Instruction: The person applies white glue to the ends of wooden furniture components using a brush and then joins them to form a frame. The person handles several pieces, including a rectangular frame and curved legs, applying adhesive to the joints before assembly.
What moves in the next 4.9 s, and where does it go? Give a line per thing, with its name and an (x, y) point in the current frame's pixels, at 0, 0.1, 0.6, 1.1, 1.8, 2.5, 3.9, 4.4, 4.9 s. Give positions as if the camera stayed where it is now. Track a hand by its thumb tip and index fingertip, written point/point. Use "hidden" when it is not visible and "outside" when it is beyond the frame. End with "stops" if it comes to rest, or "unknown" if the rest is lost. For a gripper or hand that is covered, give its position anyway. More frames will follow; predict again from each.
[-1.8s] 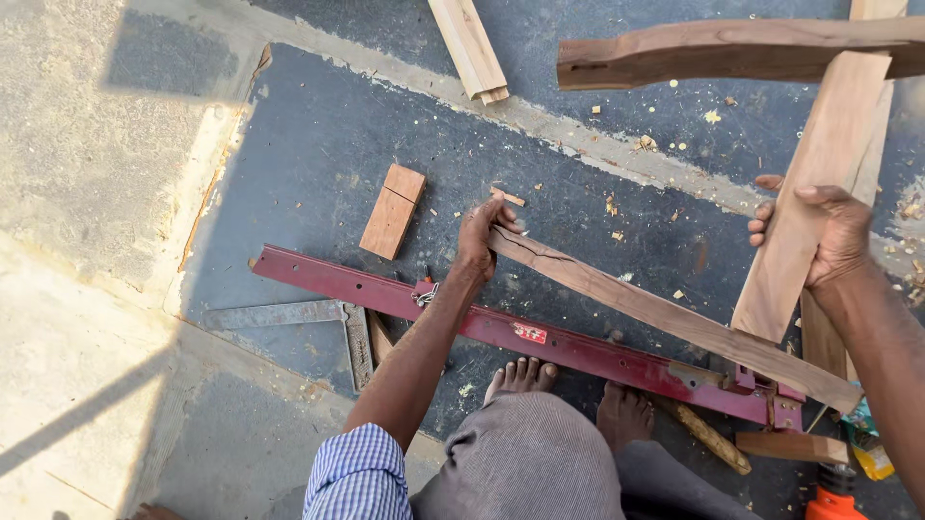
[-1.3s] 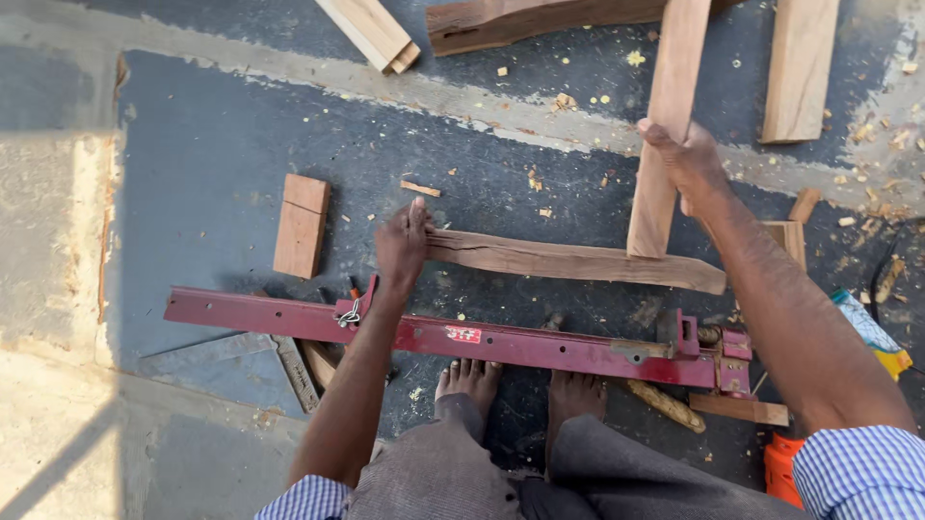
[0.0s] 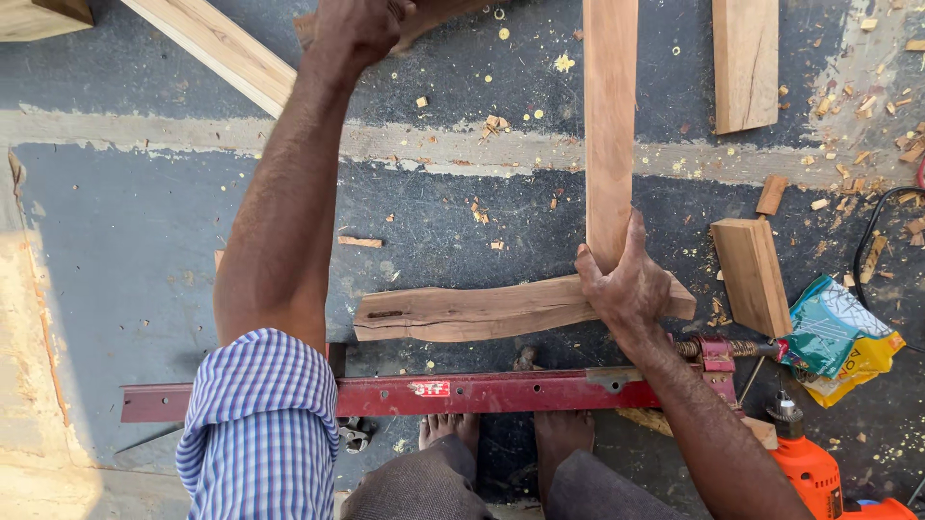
curved wooden leg with mortises: (513, 309) (514, 312) (509, 296) (501, 242) (504, 238) (502, 265) stops
darker curved wooden leg with mortises: (426, 17) (436, 38) (491, 157) stops
reddish straight wooden rail: (610, 123) (619, 125) (658, 150) (747, 154) (660, 126) (670, 146) stops
pale wooden rail with tenons: (217, 46) (217, 46) (217, 46) (217, 46) (217, 46) (217, 46) (463, 260) (599, 293) (687, 314)
left hand: (408, 13)/(401, 7) (415, 28)/(407, 24) (475, 243)/(471, 184) (471, 286)/(484, 223) (470, 279)/(480, 219) (296, 82)/(225, 80) (398, 206)/(445, 124) unknown
right hand: (583, 253)/(640, 210) (585, 258)/(643, 217) (593, 256)/(658, 227) (659, 191)/(730, 152) (643, 156)/(693, 128) (641, 241)/(647, 218) (860, 426)/(861, 400) outside outside

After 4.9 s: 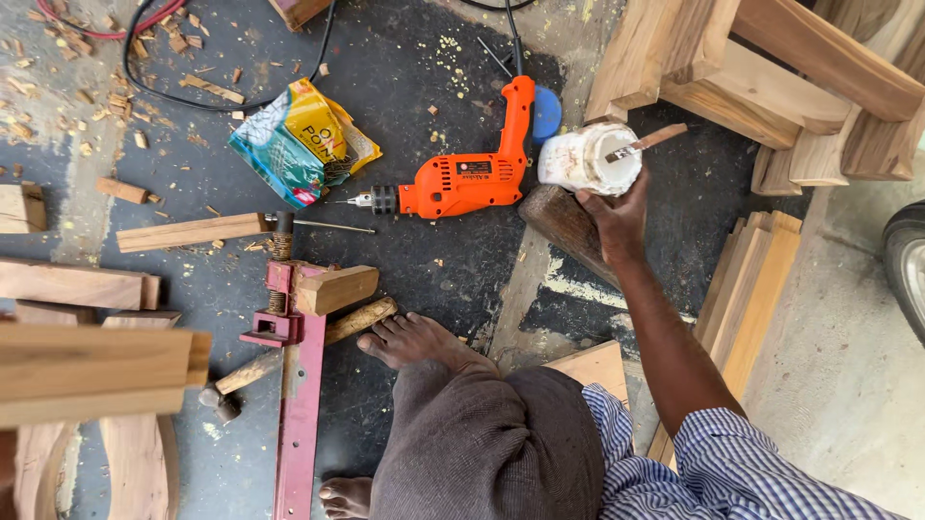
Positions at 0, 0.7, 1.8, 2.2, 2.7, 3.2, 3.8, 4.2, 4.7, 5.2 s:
pale wooden rail with tenons: (87, 373) (113, 267) outside outside outside (11, 244) (13, 241) (24, 245) (62, 228) (71, 212)
glue brush stick: (646, 142) (645, 137) (338, 236) (305, 267) (319, 312) (291, 293) (329, 239) (300, 315) (254, 275) (24, 346)
left hand: outside outside outside outside outside outside/(23, 168) outside/(22, 166) outside/(36, 177) outside/(7, 205) outside/(20, 207)
right hand: (586, 197)/(631, 157) (669, 123)/(667, 122) (469, 193)/(450, 174) (445, 225)/(436, 206) (459, 250)/(452, 237) (444, 221)/(431, 224) (459, 206)/(454, 191) (446, 262)/(439, 251) (436, 237)/(420, 200) (325, 258)/(296, 231)

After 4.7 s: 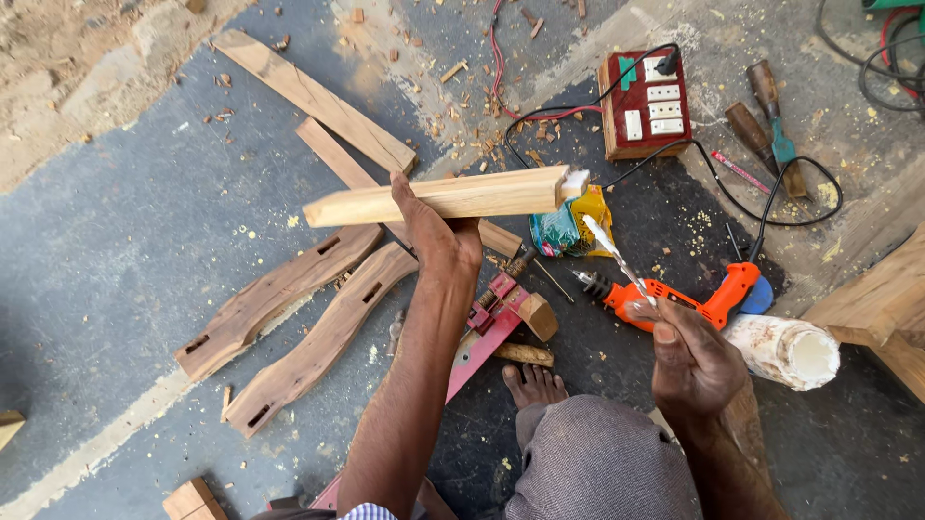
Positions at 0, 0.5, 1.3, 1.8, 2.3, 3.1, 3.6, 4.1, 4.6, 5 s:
pale wooden rail with tenons: (441, 199) (451, 195) (411, 199) (403, 197) (420, 200) (380, 213) (393, 184) (396, 177) stops
glue brush stick: (619, 260) (569, 221) (611, 207) (564, 225) (589, 212) (832, 392) (717, 334) (596, 273) (587, 308) (612, 266)
left hand: (394, 180)/(416, 176) (393, 186)/(419, 180) (356, 189)/(400, 179) (347, 188)/(400, 181) (344, 199)/(411, 181) (329, 195)/(337, 172) (398, 171)/(391, 159) (397, 159)/(364, 159) (404, 156)/(372, 159) (409, 161)/(370, 167)
right hand: (663, 328)/(663, 300) (593, 292)/(599, 265) (645, 273)/(646, 248) (601, 286)/(598, 259) (616, 271)/(620, 244) (864, 422)/(857, 419) (781, 379)/(762, 368) (650, 308)/(647, 291) (636, 333)/(636, 313) (651, 307)/(653, 292)

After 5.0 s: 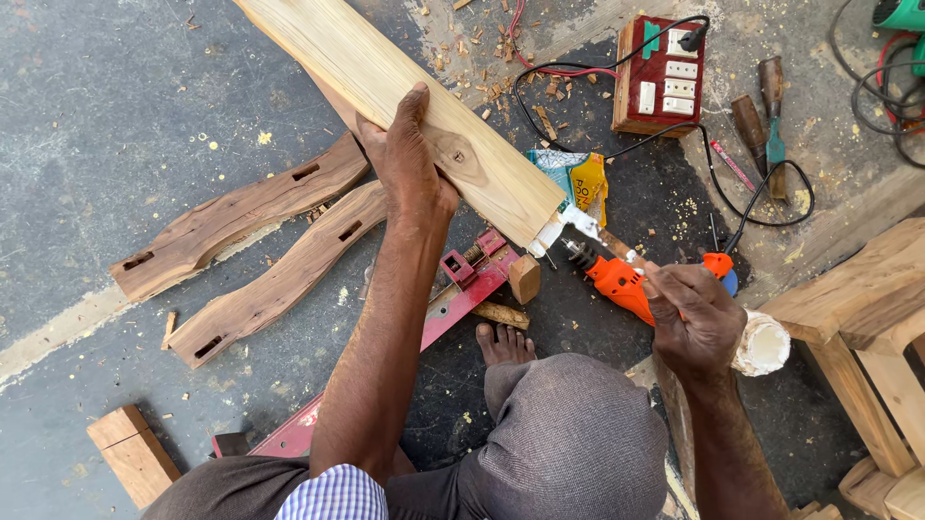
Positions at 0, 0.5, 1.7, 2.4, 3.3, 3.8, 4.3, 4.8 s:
pale wooden rail with tenons: (405, 108) (403, 108) (405, 116) (410, 108) (369, 102) (373, 26) (466, 95) (364, 230)
glue brush stick: (610, 241) (604, 243) (595, 230) (581, 245) (559, 232) (717, 312) (840, 374) (744, 366)
left hand: (421, 92)/(370, 93) (420, 94)/(371, 95) (361, 69)/(414, 62) (381, 73)/(406, 62) (383, 84)/(312, 79) (344, 0)/(359, 19) (483, 33)/(437, 62) (432, 215)/(400, 209)
right hand: (641, 287)/(646, 272) (636, 280)/(641, 264) (622, 266)/(625, 240) (620, 268)/(617, 246) (610, 254)/(595, 246) unknown

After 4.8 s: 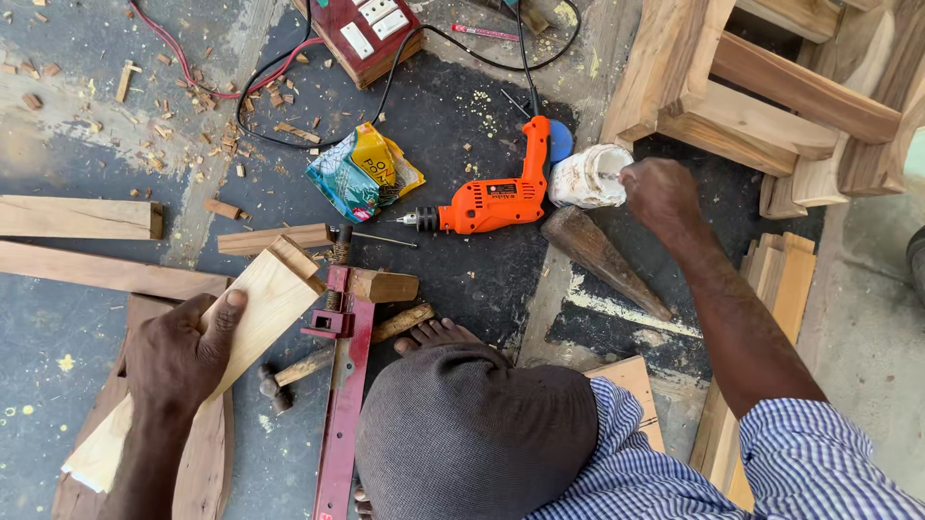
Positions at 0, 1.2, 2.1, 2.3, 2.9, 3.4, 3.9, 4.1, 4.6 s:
pale wooden rail with tenons: (195, 361) (133, 381) (136, 368) (143, 367) (180, 363) (186, 342) (189, 349) (193, 343) (216, 386)
glue brush stick: (619, 176) (361, 205) (373, 238) (366, 226) (364, 164) (347, 195) (343, 196) (351, 185) (654, 144)
left hand: (241, 297)/(221, 307) (251, 291)/(197, 341) (251, 278)/(204, 324) (253, 281)/(207, 326) (280, 313)/(238, 311) (263, 280)/(220, 278) (267, 280)/(223, 281) (267, 276)/(224, 270) (260, 334)/(205, 265)
right hand: (632, 174)/(631, 176) (413, 195)/(400, 180) (417, 228)/(404, 221) (410, 214)/(393, 212) (415, 166)/(405, 149) (403, 214)/(390, 196) (398, 212)/(384, 198) (404, 210)/(392, 197) (676, 148)/(680, 144)

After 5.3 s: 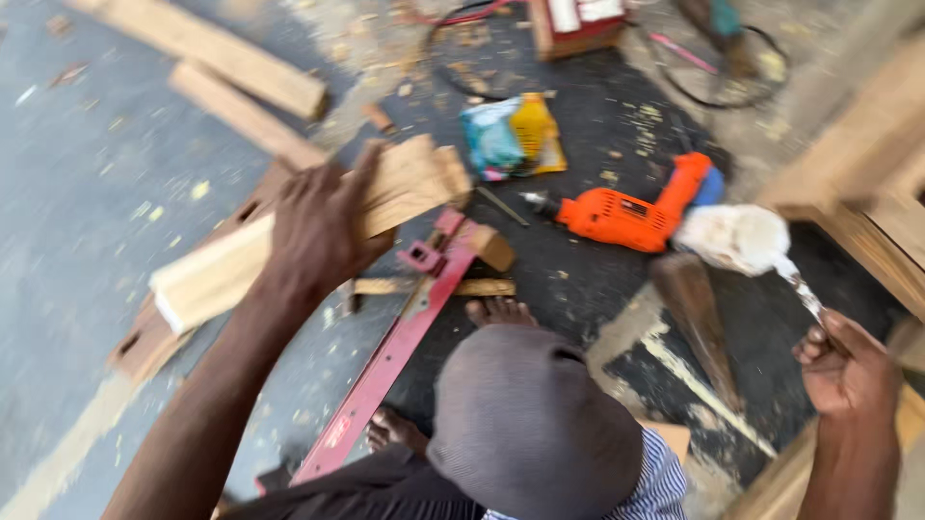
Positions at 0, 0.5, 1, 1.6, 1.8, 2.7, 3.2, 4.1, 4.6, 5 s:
pale wooden rail with tenons: (311, 234) (276, 228) (278, 227) (326, 231) (323, 232) (292, 223) (293, 212) (288, 240) (306, 188) (288, 182)
glue brush stick: (802, 292) (518, 178) (528, 206) (497, 161) (513, 183) (528, 219) (540, 156) (793, 272) (525, 186) (438, 155)
left hand: (388, 238)/(375, 144) (395, 258)/(392, 150) (401, 256)/(393, 146) (409, 246)/(405, 141) (400, 252)/(402, 148) (399, 255)/(396, 142) (401, 251)/(405, 147) (353, 248)/(342, 173) (377, 183)/(342, 133) (361, 169)/(316, 122)
right hand: (828, 312)/(818, 313) (573, 194)/(568, 172) (574, 218)/(573, 205) (536, 211)/(536, 189) (550, 221)/(550, 204) (583, 221)/(577, 213) (600, 167)/(594, 158) (826, 310)/(817, 307) (601, 233)/(590, 215) (492, 223)/(491, 196)

